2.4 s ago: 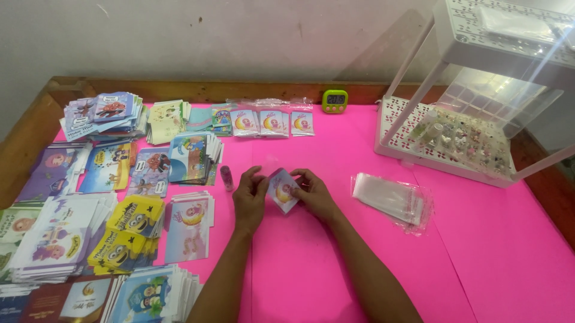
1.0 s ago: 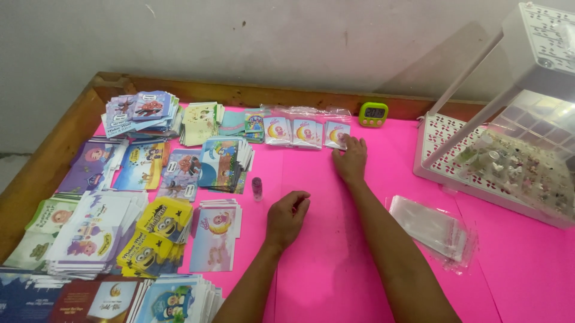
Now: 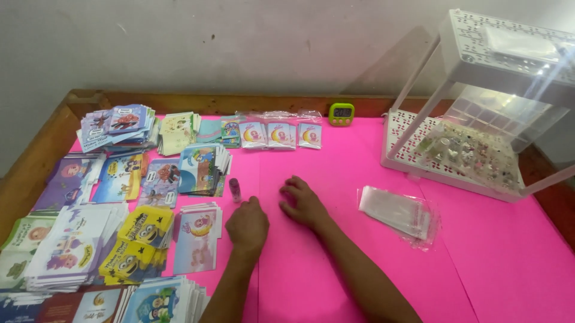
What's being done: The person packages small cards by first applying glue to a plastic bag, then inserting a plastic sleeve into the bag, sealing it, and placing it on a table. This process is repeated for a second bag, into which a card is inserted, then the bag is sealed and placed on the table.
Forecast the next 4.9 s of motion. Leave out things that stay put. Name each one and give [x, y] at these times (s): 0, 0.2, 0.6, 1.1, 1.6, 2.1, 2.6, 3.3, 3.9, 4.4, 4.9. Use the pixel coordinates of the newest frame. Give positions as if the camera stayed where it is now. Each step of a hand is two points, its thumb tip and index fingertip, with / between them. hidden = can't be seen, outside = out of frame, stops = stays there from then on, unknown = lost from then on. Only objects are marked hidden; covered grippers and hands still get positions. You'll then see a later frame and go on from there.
moon-print paper envelope with white inside: [196, 239] [196, 239] [196, 239] [242, 248] [275, 221] [274, 219] [275, 220] [278, 227] stops
purple glue stick: [235, 189] [235, 189] [235, 189] [235, 189] [235, 189] [235, 189] [237, 183] [246, 193] [255, 193] [257, 194] [255, 203]
left hand: [253, 214]/[254, 211] [225, 220]/[226, 212] [212, 226]/[207, 210] [248, 231]/[248, 222] [255, 206]/[253, 205] [242, 197]/[217, 181] [242, 190]/[232, 180] [253, 196]/[244, 179] [258, 198]/[254, 181] [259, 199]/[257, 181] [258, 209]/[256, 189]
right hand: [282, 205]/[282, 193] [281, 206]/[282, 195] [282, 204]/[281, 194] [284, 200]/[282, 193] [287, 195]/[286, 184] [292, 194]/[284, 187] [290, 196]/[285, 196] [289, 200]/[277, 201] [285, 200]/[274, 200] stops

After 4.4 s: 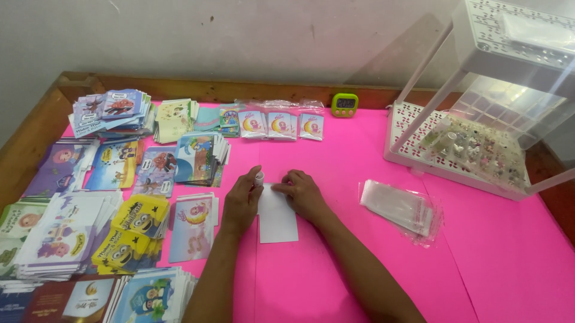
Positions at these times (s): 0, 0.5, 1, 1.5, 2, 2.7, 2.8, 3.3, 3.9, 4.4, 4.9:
purple glue stick: [259, 180] [257, 189] [255, 197] [254, 174] [262, 169] [276, 171] [276, 171] [287, 172] [281, 182] [235, 161] [238, 164]
left hand: [261, 186]/[259, 167] [259, 195]/[258, 175] [258, 204]/[255, 185] [261, 178]/[254, 162] [264, 176]/[261, 158] [277, 177]/[276, 159] [278, 177]/[277, 158] [289, 179]/[289, 161] [272, 189]/[279, 174] [243, 167]/[223, 146] [243, 192]/[239, 180]
right hand: [288, 190]/[274, 188] [287, 190]/[274, 188] [286, 189]/[275, 187] [287, 186]/[282, 169] [287, 196]/[292, 187] [287, 196]/[296, 167] [287, 196]/[296, 166] [287, 196]/[297, 166] [289, 196]/[297, 166] [289, 195]/[288, 179] [289, 194]/[288, 182]

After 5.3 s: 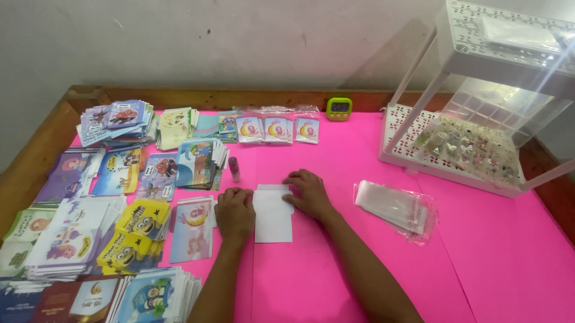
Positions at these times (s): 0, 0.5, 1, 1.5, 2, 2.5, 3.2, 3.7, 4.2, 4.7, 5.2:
moon-print paper envelope with white inside: [273, 214] [276, 214] [275, 214] [273, 215] [274, 217] [283, 215] stops
left hand: [248, 197]/[253, 195] [255, 196]/[258, 194] [253, 199]/[255, 197] [254, 209]/[256, 198] [257, 204]/[261, 198] [262, 204]/[266, 199] [264, 201]/[273, 193] [262, 201]/[271, 191] [265, 214]/[268, 187] [260, 219]/[270, 193] [263, 231]/[271, 194]
right hand: [285, 197]/[283, 183] [285, 198]/[284, 185] [285, 198]/[283, 185] [284, 198]/[283, 185] [286, 194]/[284, 191] [294, 189]/[292, 188] [289, 190]/[283, 195] [285, 217]/[283, 193] [286, 235]/[283, 193] [286, 232]/[281, 202] [285, 217]/[281, 203]

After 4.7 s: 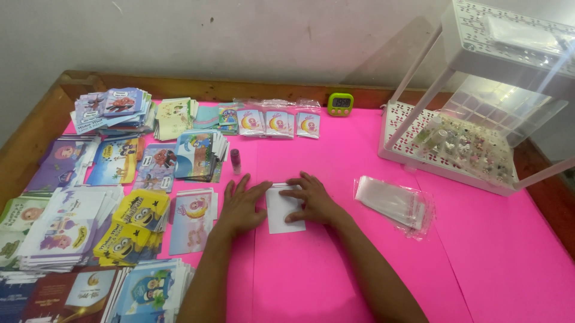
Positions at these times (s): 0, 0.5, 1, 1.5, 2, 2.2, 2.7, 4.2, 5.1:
moon-print paper envelope with white inside: [285, 209] [285, 208] [287, 208] [286, 208] [283, 194] [283, 192] [281, 194] [287, 190] [288, 192]
left hand: [259, 211]/[269, 185] [262, 223]/[270, 186] [267, 220]/[271, 186] [270, 218]/[273, 191] [271, 206]/[268, 205] [271, 201]/[266, 196] [273, 197]/[270, 176] [275, 190]/[275, 175] [280, 194]/[277, 169]
right hand: [285, 224]/[280, 194] [284, 209]/[280, 195] [287, 198]/[282, 195] [287, 197]/[283, 194] [296, 190]/[287, 176] [299, 180]/[290, 171] [292, 196]/[287, 183] [291, 203]/[293, 178] [311, 178]/[313, 163]

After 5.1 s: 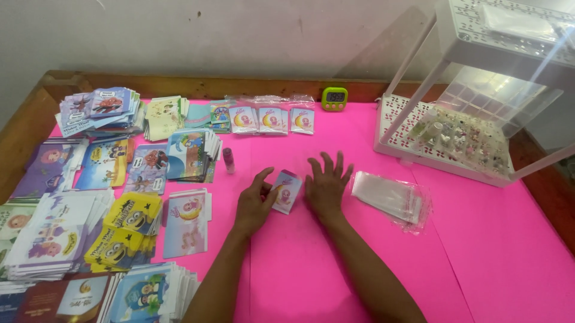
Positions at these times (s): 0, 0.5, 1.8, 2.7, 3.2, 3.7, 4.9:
moon-print paper envelope with white inside: [285, 192] [285, 191] [284, 192] [281, 194] [282, 196] [281, 183] [269, 172]
clear plastic sleeve: [388, 196] [367, 184] [325, 166] [298, 173] [295, 188] [288, 200] [286, 212]
left hand: [276, 194]/[273, 169] [275, 193]/[276, 171] [273, 194]/[282, 189] [273, 189]/[277, 188] [274, 191]/[279, 191] [273, 184]/[275, 178] [270, 190]/[262, 174]
right hand: [307, 177]/[309, 162] [312, 176]/[316, 165] [310, 175]/[302, 171] [306, 171]/[307, 156] [298, 175]/[297, 169] [297, 176]/[295, 176] [283, 193]/[285, 190]

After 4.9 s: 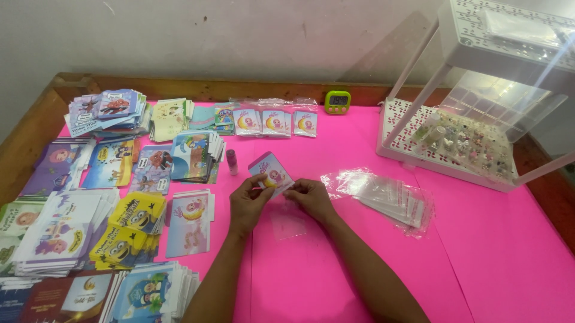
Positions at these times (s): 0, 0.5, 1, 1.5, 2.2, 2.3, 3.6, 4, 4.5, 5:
moon-print paper envelope with white inside: [271, 174] [274, 178] [274, 182] [279, 189] [285, 199] [285, 200] [287, 201] [290, 207] [295, 213] [290, 201]
clear plastic sleeve: [287, 214] [294, 213] [294, 215] [292, 214] [291, 212] [291, 211] [289, 206] [290, 205] [293, 206] [288, 197]
left hand: [272, 192]/[265, 175] [268, 188]/[272, 182] [264, 188]/[255, 167] [269, 191]/[264, 172] [263, 188]/[268, 180] [263, 188]/[268, 181] [272, 191]/[271, 187] [279, 196]/[276, 194] [282, 202]/[280, 200] [272, 192]/[274, 187]
right hand: [285, 195]/[287, 192] [288, 191]/[287, 187] [287, 192]/[288, 187] [285, 203]/[288, 173] stops

